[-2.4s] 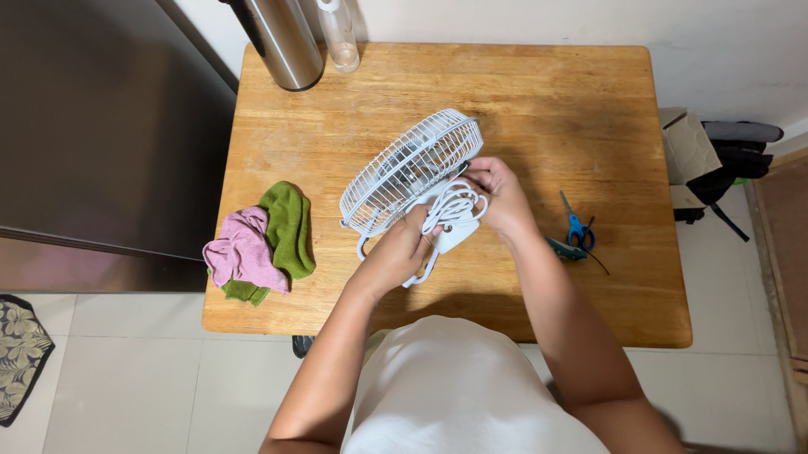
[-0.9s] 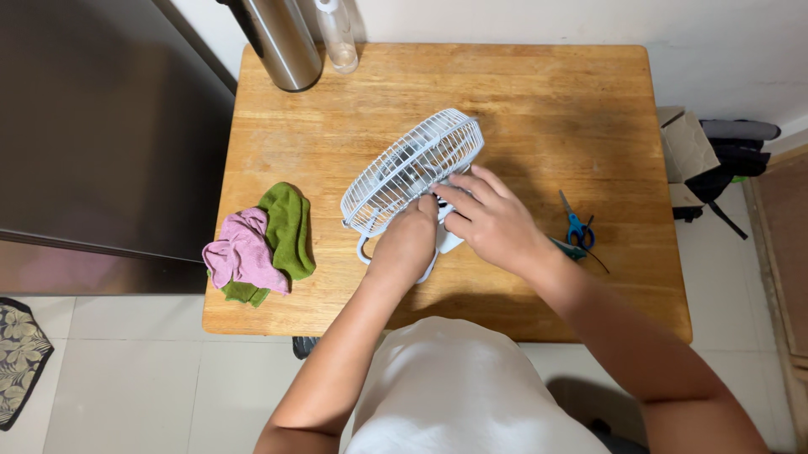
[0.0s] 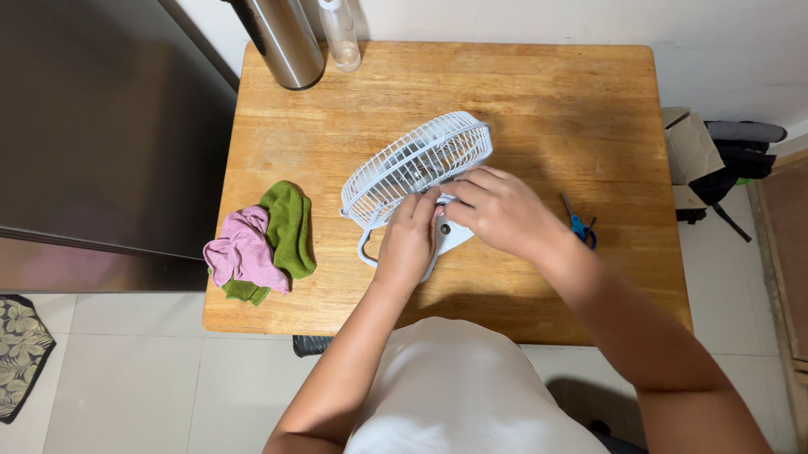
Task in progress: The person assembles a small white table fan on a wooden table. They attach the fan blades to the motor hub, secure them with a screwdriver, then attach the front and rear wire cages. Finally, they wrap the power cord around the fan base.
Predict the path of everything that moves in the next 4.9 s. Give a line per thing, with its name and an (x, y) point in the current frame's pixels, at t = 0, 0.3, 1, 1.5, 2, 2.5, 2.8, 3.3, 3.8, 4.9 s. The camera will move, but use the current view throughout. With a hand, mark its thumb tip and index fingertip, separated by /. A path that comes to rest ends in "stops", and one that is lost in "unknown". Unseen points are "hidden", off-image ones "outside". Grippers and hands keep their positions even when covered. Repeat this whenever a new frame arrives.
small white table fan: (419, 180) (425, 179) (435, 180) stops
bundled white power cord: (443, 202) (446, 194) (460, 199) (455, 200) (458, 198) (457, 196) (456, 196) (462, 196) (459, 195) (466, 190)
left hand: (440, 210)/(438, 187) (444, 208)/(439, 183) (458, 209)/(445, 192) (455, 208)/(442, 184) (453, 207)/(443, 186) (454, 208)/(442, 187) (453, 207)/(445, 188) (451, 207)/(441, 188) (449, 208)/(439, 189) (456, 214)/(450, 185)
right hand: (455, 213)/(455, 208) (447, 209)/(456, 202) (447, 178)/(452, 176) (445, 173)/(457, 165) (475, 185)/(461, 183) (460, 183)/(455, 180) (466, 188)/(455, 182) (463, 208)/(461, 202) (444, 205)/(444, 195) (449, 208)/(446, 221)

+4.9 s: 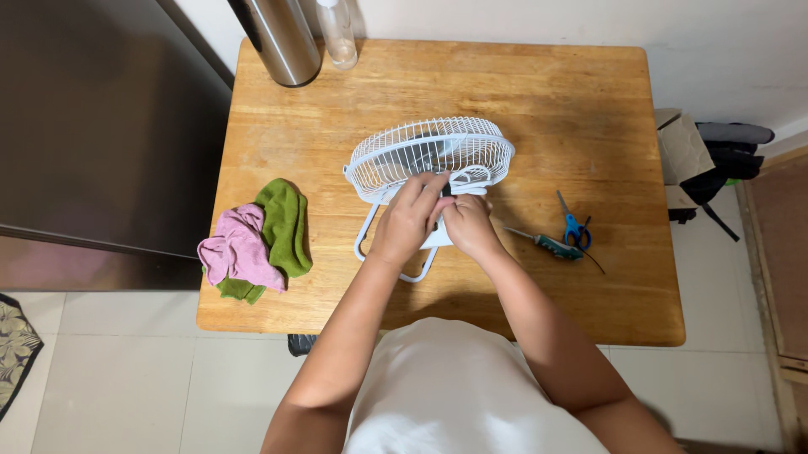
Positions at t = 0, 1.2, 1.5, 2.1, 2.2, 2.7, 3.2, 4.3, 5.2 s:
small white table fan: (429, 172) (430, 172) (432, 168) (430, 166) (430, 166) (440, 174) (426, 176) (425, 220) (476, 202)
bundled white power cord: (461, 183) (465, 183) (465, 171) (455, 174) (456, 174) (454, 188) (453, 189) (467, 189) (519, 154)
left hand: (451, 204)/(445, 175) (448, 195)/(448, 173) (436, 200)/(448, 168) (439, 188)/(433, 162) (441, 187)/(426, 152) (399, 177)/(392, 147) (381, 180)/(361, 150) (386, 236)/(377, 233) (452, 256)/(453, 264)
right hand: (444, 202)/(441, 216) (445, 207)/(442, 222) (448, 188)/(439, 206) (444, 191)/(440, 172) (444, 192)/(439, 171) (453, 225)/(476, 220) (435, 256)/(461, 199) (427, 258)/(426, 247) (474, 251)/(474, 238)

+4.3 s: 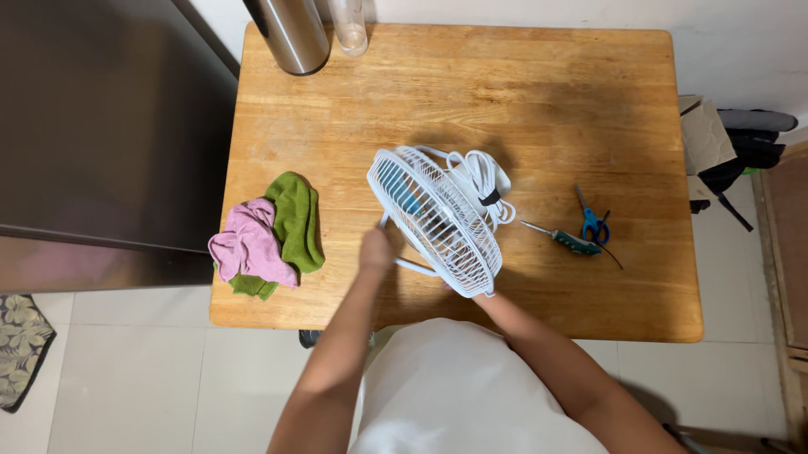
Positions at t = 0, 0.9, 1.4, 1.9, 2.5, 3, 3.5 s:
small white table fan: (441, 218) (496, 202) (527, 191) (506, 185) (509, 184) stops
bundled white power cord: (485, 187) (544, 153) (565, 133) (526, 126) stops
left hand: (399, 233)/(389, 229) (466, 254)/(467, 262) (480, 253)/(474, 221) (473, 252)/(465, 239) (457, 244)/(444, 232) (465, 275)/(446, 254) (417, 201)/(502, 169)
right hand: (440, 255)/(438, 244) (490, 250)/(490, 236) (525, 248)/(533, 224) (510, 237)/(518, 220) (511, 240)/(527, 215) (509, 286)/(515, 265) (697, 245)/(616, 195)

